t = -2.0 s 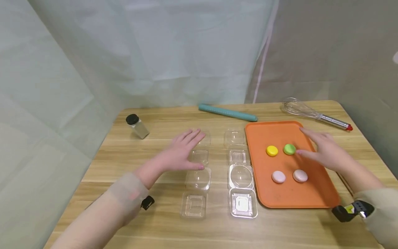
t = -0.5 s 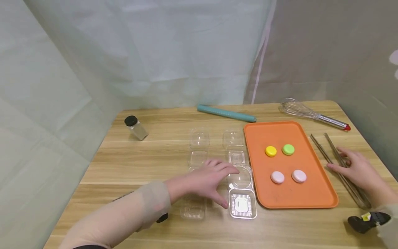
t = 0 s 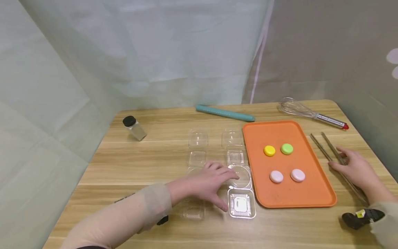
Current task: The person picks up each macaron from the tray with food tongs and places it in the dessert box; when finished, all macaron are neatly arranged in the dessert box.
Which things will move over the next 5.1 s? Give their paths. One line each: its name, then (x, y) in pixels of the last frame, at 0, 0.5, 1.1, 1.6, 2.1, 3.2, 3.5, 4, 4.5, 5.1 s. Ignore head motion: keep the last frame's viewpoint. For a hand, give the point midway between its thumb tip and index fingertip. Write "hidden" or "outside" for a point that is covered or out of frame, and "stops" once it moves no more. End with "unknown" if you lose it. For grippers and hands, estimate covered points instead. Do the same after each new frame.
metal food tongs: (340, 167) (344, 163) (341, 158) (332, 157) (333, 165) (339, 179) (338, 179) (327, 176) (304, 189) (292, 193)
pink macaron: (297, 175) (297, 175) (297, 175) (297, 175) (297, 175) (297, 175) (298, 174) (285, 172) (261, 193) (249, 202)
left hand: (227, 194) (226, 195) (228, 195) (231, 200) (233, 201) stops
right hand: (328, 155) (331, 153) (319, 150) (310, 154) (313, 165) (316, 181) (315, 181) (303, 177) (280, 193) (267, 200)

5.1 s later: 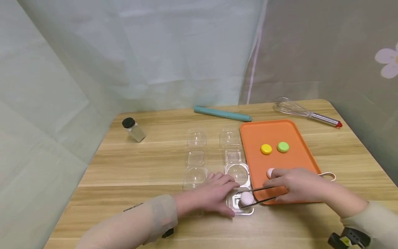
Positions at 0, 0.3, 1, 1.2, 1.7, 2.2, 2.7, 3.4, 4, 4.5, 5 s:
metal food tongs: (287, 187) (283, 186) (283, 189) (283, 189) (292, 185) (310, 176) (324, 172) (323, 173) (313, 168) (284, 173) (256, 181)
pink macaron: (247, 199) (244, 201) (239, 201) stops
pink macaron: (272, 174) (272, 174) (272, 174) (272, 174) (272, 174) (272, 174) (272, 174) (273, 174) (262, 169) (235, 180) (210, 193)
right hand: (264, 196) (259, 198) (259, 199) (259, 199) (268, 192) (285, 179) (297, 175) (298, 177) (288, 171) (262, 179) (236, 188)

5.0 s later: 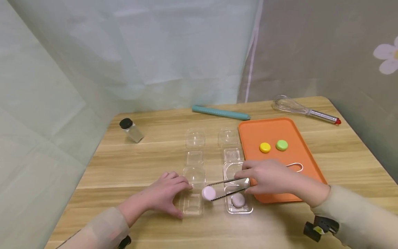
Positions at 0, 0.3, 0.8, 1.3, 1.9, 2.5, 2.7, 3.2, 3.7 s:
metal food tongs: (255, 181) (240, 183) (233, 187) (232, 187) (234, 188) (254, 176) (270, 167) (292, 155) (318, 150)
pink macaron: (209, 193) (196, 198) (193, 202) stops
left hand: (181, 204) (181, 204) (180, 203) (180, 203) (180, 204) (180, 203) (181, 202) (189, 174) (213, 151)
right hand: (235, 187) (221, 191) (213, 196) (212, 197) (215, 196) (232, 183) (248, 172) (268, 156) (293, 149)

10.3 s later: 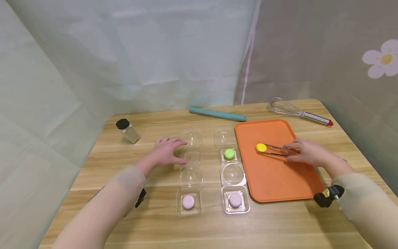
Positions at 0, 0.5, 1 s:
metal food tongs: (301, 153) (301, 150) (286, 145)
yellow macaron: (261, 147) (260, 145) (246, 142)
right hand: (278, 154) (278, 151) (265, 146)

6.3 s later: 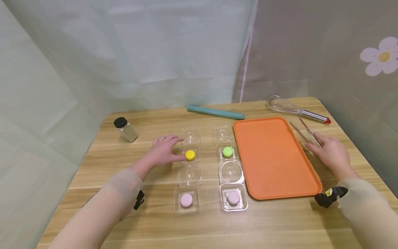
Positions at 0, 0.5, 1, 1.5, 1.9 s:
metal food tongs: (320, 146) (321, 154) (320, 155) (319, 155) hidden
left hand: (178, 149) (184, 148) (189, 147) (185, 144) (181, 139)
right hand: (304, 138) (306, 144) (306, 144) (306, 138) (279, 129)

